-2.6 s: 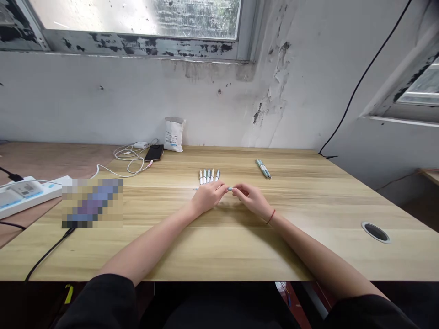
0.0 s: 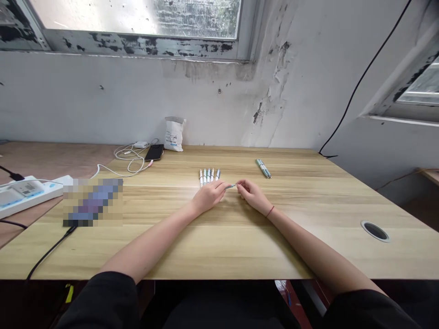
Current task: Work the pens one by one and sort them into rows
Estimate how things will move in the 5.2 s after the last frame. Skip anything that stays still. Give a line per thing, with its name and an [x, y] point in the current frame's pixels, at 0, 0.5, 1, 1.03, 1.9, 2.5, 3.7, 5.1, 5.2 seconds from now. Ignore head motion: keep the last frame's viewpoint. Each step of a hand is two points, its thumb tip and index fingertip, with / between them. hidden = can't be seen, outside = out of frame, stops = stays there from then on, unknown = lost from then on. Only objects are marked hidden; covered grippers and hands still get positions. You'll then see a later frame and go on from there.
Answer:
left hand: [225, 190]/[232, 186] [223, 188]/[229, 183] [223, 188]/[229, 184] [223, 189]/[230, 184] [224, 189]/[230, 186] [224, 190]/[231, 186] [224, 190]/[231, 187] [218, 182]/[221, 182] [218, 182]/[221, 181]
right hand: [238, 186]/[236, 186] [240, 186]/[240, 184] [237, 187]/[236, 184] [237, 187]/[236, 184] [236, 188]/[234, 188] [238, 188]/[236, 191] [238, 188]/[237, 194] [239, 189]/[241, 197] [238, 188]/[238, 192]

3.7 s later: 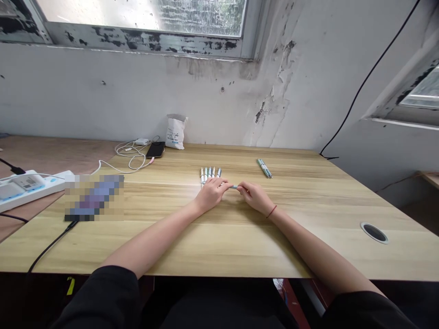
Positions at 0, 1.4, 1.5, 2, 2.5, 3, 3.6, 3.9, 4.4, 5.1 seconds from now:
blue and white pen: [226, 186] [228, 183] [229, 181] [269, 159] [268, 167] stops
blue and white pen: [219, 174] [219, 174] [219, 174] [219, 174] [219, 174] [226, 175] [232, 187] [231, 185] [230, 187] [231, 189]
left hand: [225, 189]/[233, 186] [220, 181]/[223, 181] [220, 181]/[223, 180] [220, 184]/[223, 177] [222, 188]/[222, 186] [220, 184]/[223, 186] [229, 187]/[229, 185] [227, 190]/[229, 186] [227, 191]/[232, 189] [230, 191]/[232, 191]
right hand: [239, 188]/[238, 194] [240, 188]/[242, 196] [240, 188]/[239, 192] [274, 171]/[272, 172] [274, 173]/[276, 179] [258, 177]/[257, 180] [236, 190]/[236, 193] [236, 189]/[236, 191] [240, 188]/[236, 192] [241, 189]/[236, 192]

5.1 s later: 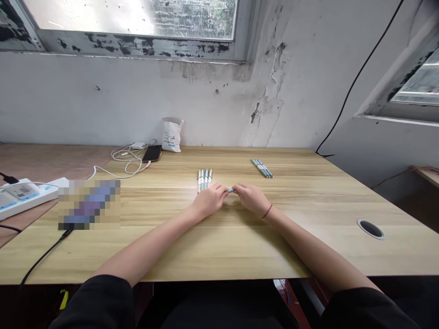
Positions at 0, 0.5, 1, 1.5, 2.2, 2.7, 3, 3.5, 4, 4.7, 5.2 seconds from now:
blue and white pen: [224, 192] [222, 192] [221, 191] [220, 191] [219, 190] [218, 191] [219, 191] [217, 186] [220, 184] stops
left hand: [227, 193]/[228, 192] [223, 193]/[229, 191] [226, 193]/[226, 191] [221, 193]/[229, 188] [224, 194]/[230, 189] [223, 193]/[229, 188] [224, 193]/[228, 186] [219, 188]/[227, 183] [222, 188]/[225, 183] [225, 190]/[225, 188] [225, 189]/[225, 188]
right hand: [237, 190]/[233, 193] [233, 191]/[233, 195] [232, 193]/[229, 189] [232, 191]/[228, 191] [232, 189]/[230, 188] [239, 186]/[235, 185] [234, 190]/[230, 189] [235, 188]/[232, 187] [236, 185]/[237, 183] [234, 188]/[233, 185] [235, 189]/[234, 187]

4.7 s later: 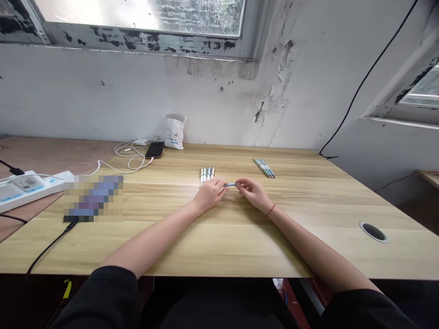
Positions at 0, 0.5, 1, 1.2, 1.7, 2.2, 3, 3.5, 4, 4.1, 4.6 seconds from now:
blue and white pen: [268, 168] [268, 168] [268, 168] [268, 168] [268, 168] [268, 168] [268, 168] [268, 168] [268, 168] [268, 168] [259, 161]
blue and white pen: [225, 185] [226, 184] [226, 186] [226, 186] [226, 186] [226, 183] [234, 171] [271, 167] [270, 166] [267, 165] [263, 161]
pair of teal and white pens: [263, 168] [263, 168] [263, 168] [263, 168] [263, 168] [263, 168] [263, 168] [263, 168] [263, 168] [263, 168] [255, 162]
right hand: [237, 186]/[236, 184] [237, 187]/[237, 186] [239, 187]/[239, 192] [238, 189]/[237, 189] [238, 188]/[240, 195] [241, 185]/[238, 186] [250, 176]/[248, 179] [278, 172]/[280, 178] [275, 170]/[277, 173] [270, 167]/[277, 168] [258, 164]/[264, 166]

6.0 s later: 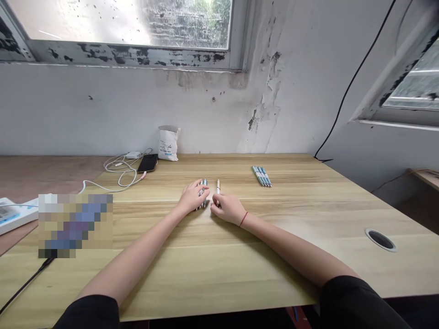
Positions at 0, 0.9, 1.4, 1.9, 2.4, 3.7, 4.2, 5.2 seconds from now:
cream and white pen: [218, 190] [224, 196] [221, 204] [220, 208] stops
left hand: [208, 191]/[209, 190] [219, 200]/[219, 198] [218, 206]/[214, 215] [217, 212]/[216, 217] [221, 217]/[229, 206] [224, 214]/[226, 211] [219, 214]/[231, 206] [221, 212]/[228, 209]
right hand: [214, 205]/[215, 205] [235, 197]/[233, 202] [235, 203]/[230, 205] [236, 204]/[229, 207] [234, 209]/[229, 209] [231, 211]/[229, 212] [233, 210]/[232, 207] [234, 209]/[231, 209]

